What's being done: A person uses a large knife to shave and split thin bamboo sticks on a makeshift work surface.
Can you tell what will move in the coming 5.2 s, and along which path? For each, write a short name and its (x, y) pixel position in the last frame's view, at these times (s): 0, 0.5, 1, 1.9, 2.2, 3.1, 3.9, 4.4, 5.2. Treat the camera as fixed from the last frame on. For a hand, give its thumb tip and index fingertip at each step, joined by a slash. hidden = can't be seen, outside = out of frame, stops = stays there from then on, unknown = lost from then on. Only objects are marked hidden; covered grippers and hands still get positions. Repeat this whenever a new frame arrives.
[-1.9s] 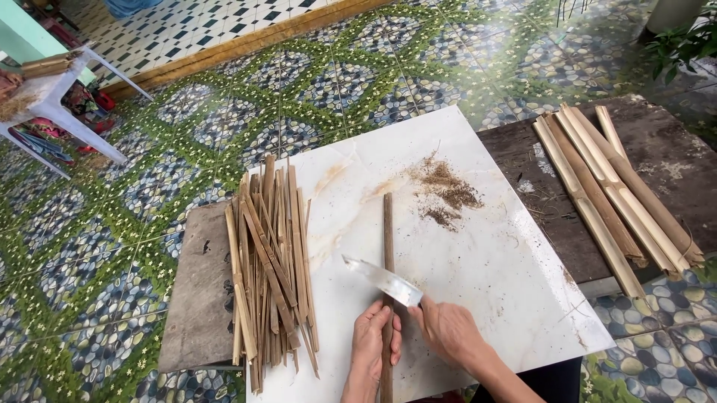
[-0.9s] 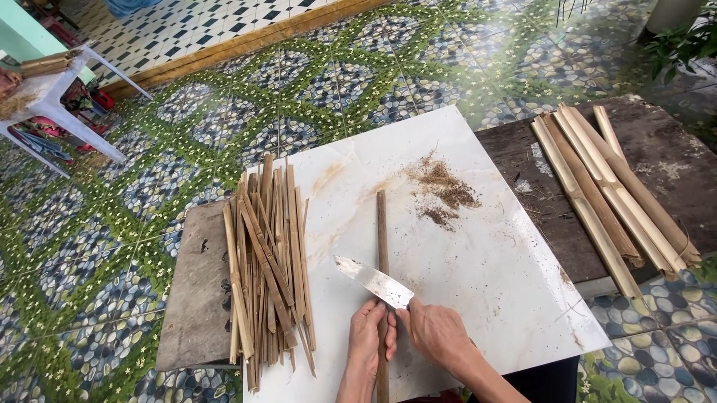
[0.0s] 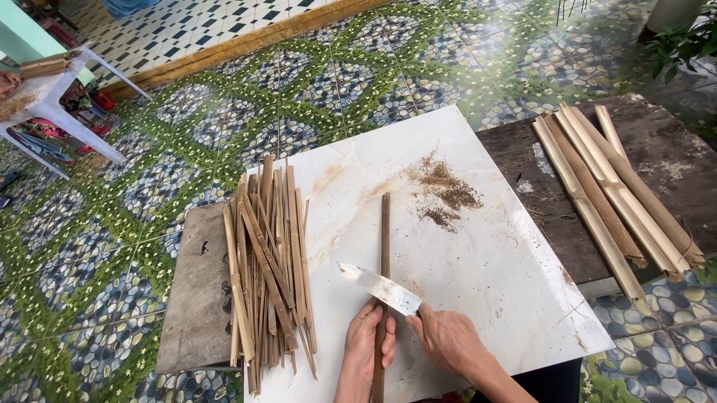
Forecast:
large knife with wooden handle: (408, 302) (412, 314) (412, 287) (416, 314) (413, 288) (414, 314) (413, 303) (416, 311) (412, 304)
left hand: (383, 308)/(394, 298) (386, 311)/(393, 311) (388, 309)/(395, 291) (389, 312)/(398, 312) (390, 310)/(396, 292) (390, 315)/(397, 318) (390, 310)/(398, 312) (392, 315)/(400, 318) (394, 313)/(399, 309)
right hand: (412, 317)/(428, 323) (418, 329)/(436, 336) (418, 301)/(433, 310) (420, 328)/(436, 335) (418, 301)/(433, 310) (421, 327)/(436, 333) (417, 318)/(432, 321) (422, 324)/(437, 329) (419, 318)/(433, 322)

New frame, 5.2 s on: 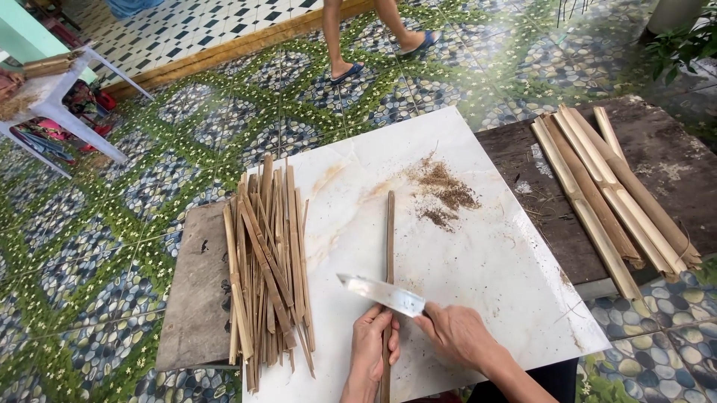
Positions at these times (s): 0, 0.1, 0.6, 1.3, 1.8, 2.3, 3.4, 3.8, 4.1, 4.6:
large knife with wooden handle: (411, 303) (414, 309) (415, 304) (416, 305) (417, 303) (416, 306) (414, 287) (415, 301) (413, 288) (418, 286)
right hand: (418, 317)/(431, 321) (420, 322)/(437, 327) (421, 317)/(436, 323) (422, 318)/(436, 321) (423, 316)/(438, 321) (422, 319)/(437, 321) (417, 301)/(432, 304) (418, 317)/(434, 319) (417, 301)/(435, 309) (421, 300)/(439, 309)

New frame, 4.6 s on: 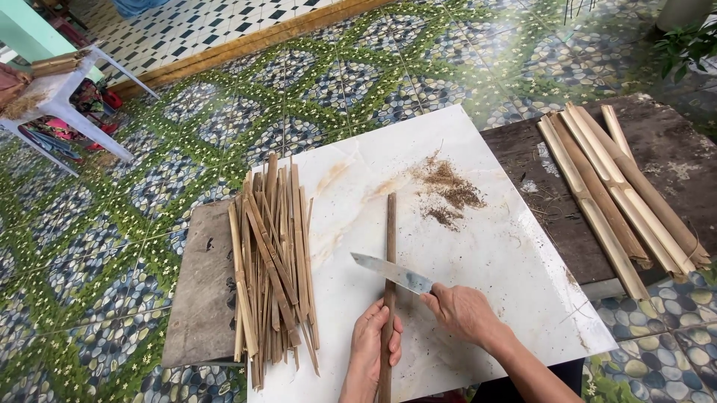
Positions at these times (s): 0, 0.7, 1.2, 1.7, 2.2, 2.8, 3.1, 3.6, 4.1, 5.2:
large knife with wooden handle: (420, 284) (417, 269) (416, 280) (412, 260) (418, 255) (442, 256) stops
narrow brown bamboo strip: (389, 299) (385, 286) (383, 283) (382, 279) (378, 279) (370, 265) (371, 249) (382, 237) (388, 238) (389, 238)
left hand: (388, 307)/(395, 310) (385, 288)/(392, 288) (383, 284)/(390, 285) (382, 281)/(391, 283) (379, 279)/(390, 283) (377, 267)/(382, 268) (369, 248)/(380, 245) (389, 233)/(396, 234) (393, 238)/(397, 234) (401, 241)/(397, 239)
right hand: (424, 299)/(442, 308) (417, 283)/(434, 289) (420, 292)/(441, 299) (413, 274)/(434, 282) (420, 270)/(428, 270) (436, 279)/(445, 267) (422, 309)/(419, 302) (441, 282)/(462, 298) (454, 294)/(453, 291) (431, 279)/(432, 295)

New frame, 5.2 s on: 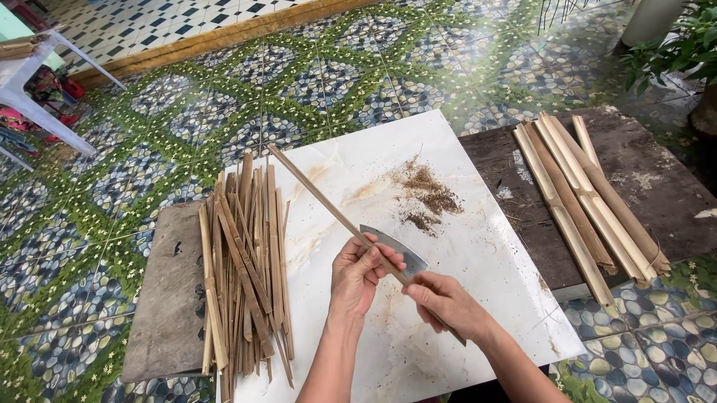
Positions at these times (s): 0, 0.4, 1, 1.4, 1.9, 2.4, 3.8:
narrow brown bamboo strip: (366, 244) (370, 245) (363, 243) (363, 252) (401, 266) (413, 275) (395, 262)
left hand: (379, 247)/(375, 245) (381, 249)/(384, 242) (366, 243)/(370, 231) (318, 225)/(319, 218) (274, 222)/(290, 222) (299, 242)/(311, 238) (362, 246)/(354, 244)
right hand: (409, 286)/(409, 301) (414, 281)/(411, 305) (406, 275)/(412, 303) (417, 280)/(434, 299) (430, 276)/(450, 292) (414, 266)/(435, 291) (394, 266)/(406, 268)

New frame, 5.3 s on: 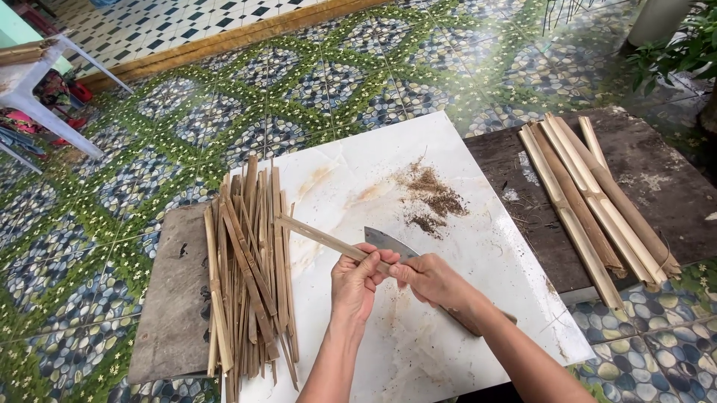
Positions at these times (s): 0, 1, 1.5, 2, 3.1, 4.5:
narrow brown bamboo strip: (393, 270) (394, 266) (390, 266) (357, 262) (456, 278) (412, 284)
left hand: (377, 253)/(373, 250) (374, 251)/(376, 251) (378, 257)/(369, 251) (318, 247)/(326, 247) (337, 241)/(346, 242) (294, 307)/(299, 303)
right hand: (389, 265)/(407, 285) (392, 257)/(413, 284) (389, 261)/(412, 284) (442, 279)/(438, 289) (419, 270)/(433, 278) (395, 275)/(414, 299)

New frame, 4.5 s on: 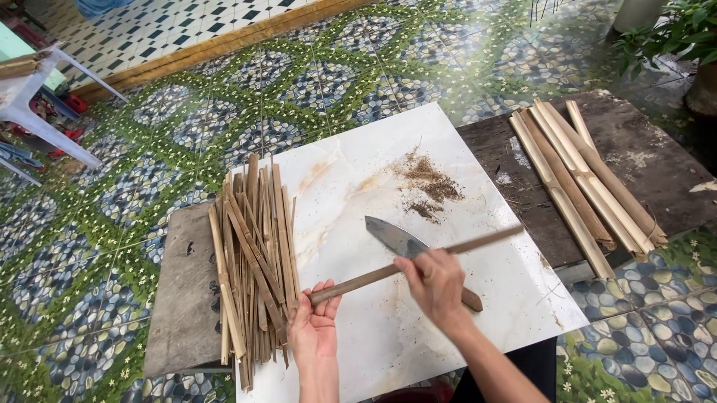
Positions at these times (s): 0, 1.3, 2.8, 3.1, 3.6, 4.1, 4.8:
large knife with wooden handle: (416, 251) (416, 251) (420, 255) (432, 254) (430, 248) stops
narrow brown bamboo strip: (414, 263) (576, 166) (573, 181) stops
wide bamboo strip with pale inner side: (224, 282) (224, 282) (323, 279) (371, 287) (402, 300) (400, 295) (394, 291)
left hand: (302, 296)/(307, 292) (261, 302)/(253, 293) (323, 304)/(331, 285) (370, 317)/(378, 299) (394, 326)/(404, 323) (407, 342)/(400, 315) (399, 331)/(388, 293)
right hand: (398, 259)/(417, 281) (609, 211)/(612, 217) (437, 293)/(450, 280) (450, 286)/(457, 281) (410, 267)/(406, 272) (399, 261)/(393, 257) (390, 302)/(393, 308)

